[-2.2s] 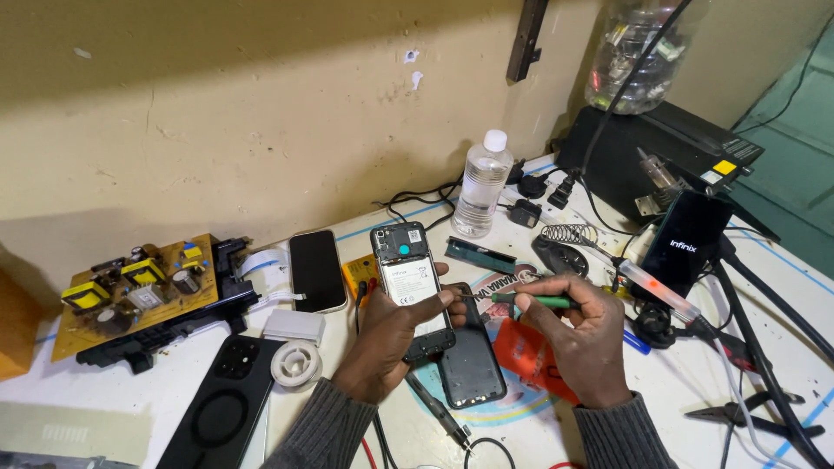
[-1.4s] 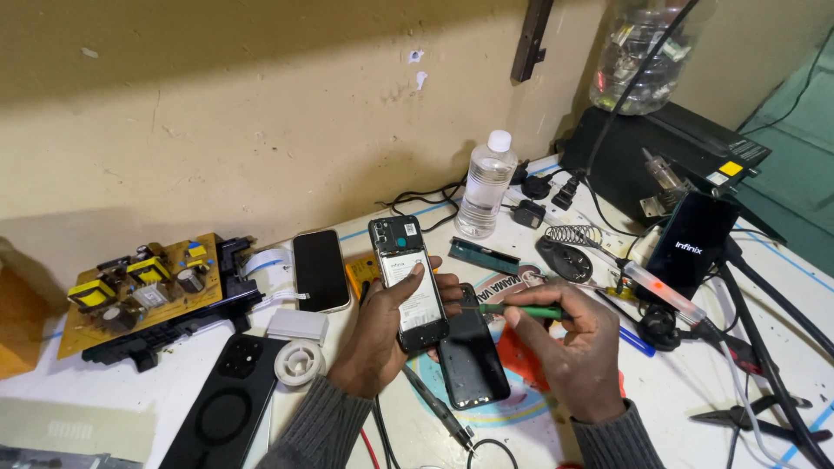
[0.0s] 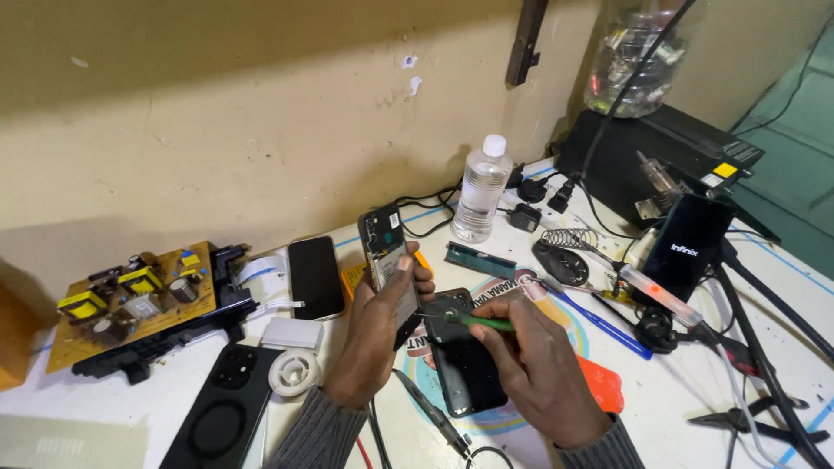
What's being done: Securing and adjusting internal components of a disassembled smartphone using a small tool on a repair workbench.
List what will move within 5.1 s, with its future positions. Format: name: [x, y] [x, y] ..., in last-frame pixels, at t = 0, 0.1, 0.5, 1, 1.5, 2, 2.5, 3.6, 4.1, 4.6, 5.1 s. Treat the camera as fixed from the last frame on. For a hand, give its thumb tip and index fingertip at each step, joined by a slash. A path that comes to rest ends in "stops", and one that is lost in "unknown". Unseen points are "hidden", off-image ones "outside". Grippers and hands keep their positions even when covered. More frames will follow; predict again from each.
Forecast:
opened smartphone with exposed battery: [390, 271] [390, 272] [391, 270] [396, 267] [393, 275] [401, 286] [425, 305] [417, 303] [422, 300] [436, 312] [438, 313]
small green screwdriver: [480, 322] [469, 321] [468, 319] [481, 321] [514, 314] [528, 320] [531, 309] [533, 308] [536, 304] stops
left hand: [406, 258]/[419, 246] [407, 258]/[420, 246] [406, 260]/[416, 246] [410, 258]/[416, 245] [401, 253]/[432, 261] [439, 292]/[431, 263] [464, 303]/[462, 287] [455, 298]/[451, 278] [449, 280]/[459, 287] [457, 284]/[454, 281] [461, 287]/[460, 291]
right hand: [478, 328]/[479, 318] [475, 320]/[487, 333] [484, 316]/[487, 333] [480, 321]/[477, 331] [514, 319]/[498, 314] [530, 323]/[516, 320] [541, 306]/[532, 309] [527, 306]/[521, 302] [530, 304]/[527, 292] [536, 297]/[539, 281] [538, 299]/[537, 288]

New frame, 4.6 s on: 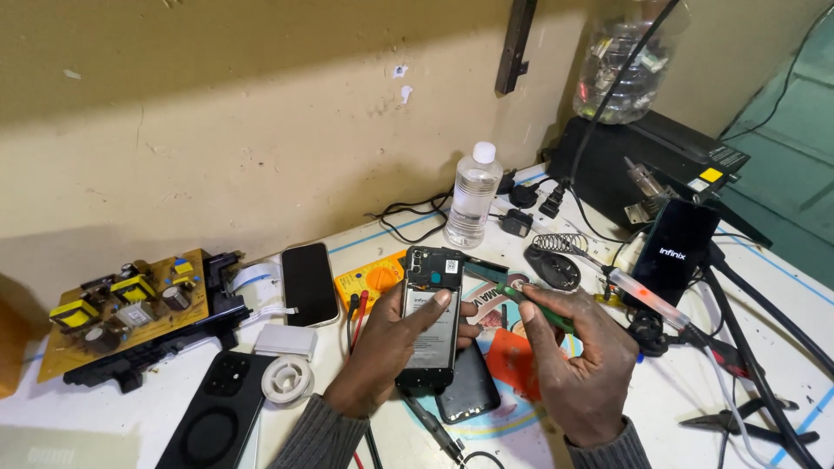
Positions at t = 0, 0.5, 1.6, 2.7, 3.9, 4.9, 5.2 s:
opened smartphone with exposed battery: [429, 320] [430, 322] [398, 294] [395, 283] [367, 284] [376, 291] [384, 294]
small green screwdriver: [529, 305] [531, 311] [502, 343] [476, 327] [528, 315] [539, 336] [568, 331]
left hand: [449, 292]/[446, 289] [453, 295]/[452, 299] [404, 264]/[426, 270] [413, 269]/[417, 251] [395, 272]/[384, 258] [404, 273]/[405, 267] [410, 283]/[396, 274]
right hand: [526, 305]/[529, 289] [528, 306]/[527, 296] [496, 338]/[494, 338] [491, 318]/[482, 331] [516, 309]/[521, 320] [533, 324]/[541, 340] [555, 313]/[556, 329]

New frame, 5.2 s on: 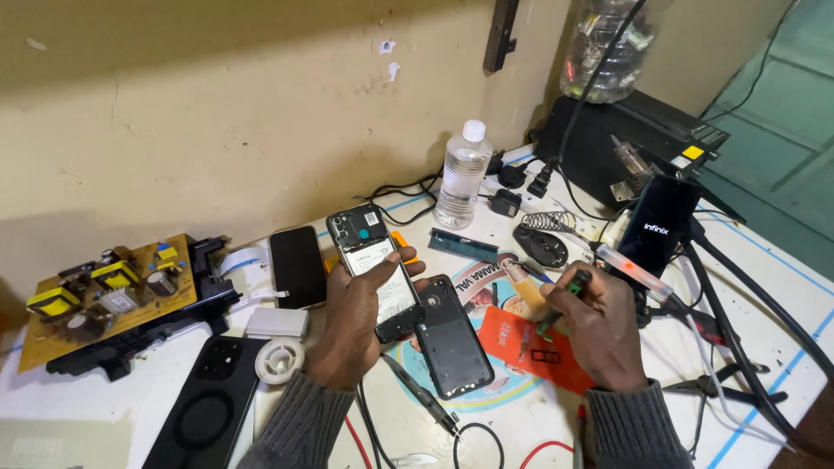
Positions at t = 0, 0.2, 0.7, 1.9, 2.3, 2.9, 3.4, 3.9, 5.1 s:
opened smartphone with exposed battery: [377, 272] [378, 273] [355, 257] [342, 256] [356, 263] [391, 287] [410, 300] [405, 295] [392, 281]
small green screwdriver: [558, 304] [548, 309] [525, 292] [516, 269] [501, 308] [513, 297] [519, 291] [514, 287] [506, 306]
left hand: [402, 260]/[387, 253] [405, 255]/[390, 249] [362, 226]/[366, 226] [363, 222]/[363, 228] [385, 239]/[377, 228] [424, 290]/[422, 268] [451, 296]/[447, 282] [441, 286]/[439, 267] [393, 238]/[424, 249]
right hand: [545, 286]/[546, 302] [532, 288]/[534, 303] [515, 285]/[497, 278] [524, 269]/[536, 232] [496, 300]/[502, 309] [523, 283]/[525, 295] [531, 278]/[535, 290] [536, 276]/[535, 283] [496, 309]/[508, 301]

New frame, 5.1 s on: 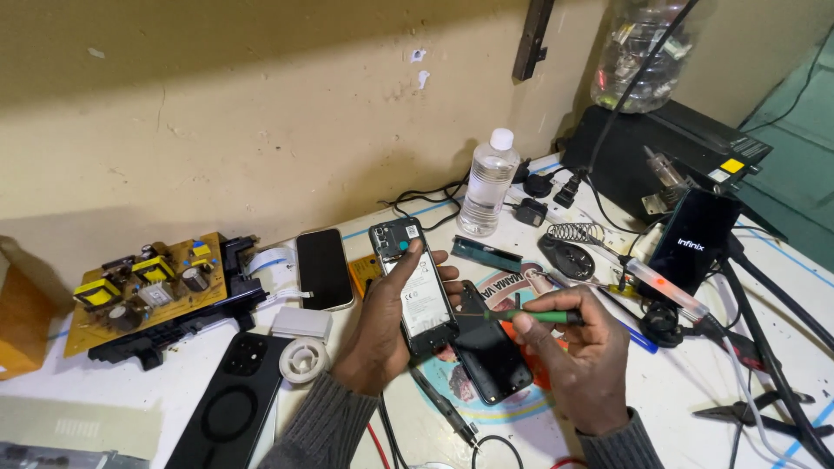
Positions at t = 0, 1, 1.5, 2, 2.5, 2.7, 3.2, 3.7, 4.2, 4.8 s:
opened smartphone with exposed battery: [414, 287] [409, 281] [406, 281] [406, 278] [409, 283] [413, 284] [418, 291] [423, 292] [431, 297] [443, 305]
small green screwdriver: [529, 317] [494, 339] [491, 338] [487, 338] [491, 341] [495, 339] [495, 338] [522, 305] stops
left hand: [417, 244]/[447, 255] [408, 241]/[436, 250] [413, 242]/[427, 254] [428, 262]/[426, 247] [429, 265]/[426, 252] [434, 266]/[433, 255] [439, 276]/[431, 264] [439, 272]/[437, 260] [436, 266]/[430, 264] [440, 267]/[424, 269]
right hand: [519, 319]/[531, 312] [483, 344]/[489, 330] [476, 337]/[495, 350] [488, 328]/[499, 359] [485, 349]/[475, 338] [488, 347]/[482, 336] [487, 347]/[483, 341] [527, 307]/[507, 293] [527, 311]/[530, 303] [520, 329]/[535, 337]

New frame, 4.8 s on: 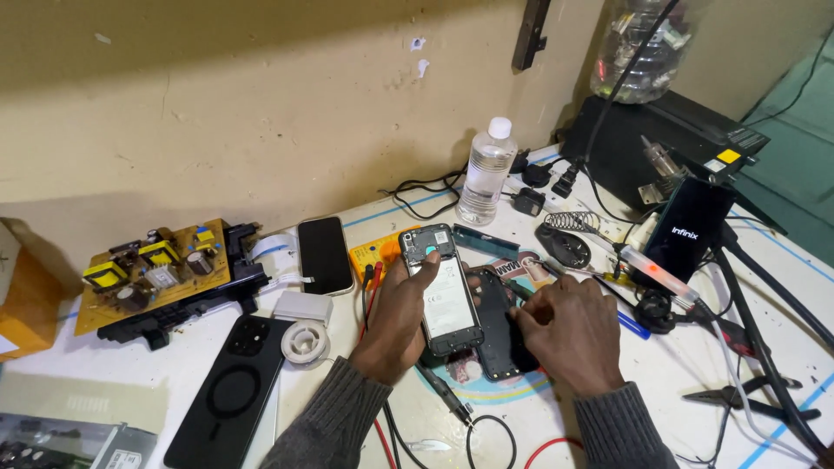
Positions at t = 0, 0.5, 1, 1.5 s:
opened smartphone with exposed battery: [442, 289] [432, 286] [416, 276] [445, 291]
small green screwdriver: [521, 292] [535, 261] hidden hidden
black phone back cover: [502, 324] [509, 299] [509, 259] [501, 261]
left hand: [438, 252]/[424, 254] [396, 231]/[439, 242] [398, 216]/[424, 238] [425, 238]/[451, 246]
right hand: [516, 314]/[531, 322] [524, 301]/[529, 279] [549, 276]/[549, 275] [523, 285]/[528, 279]

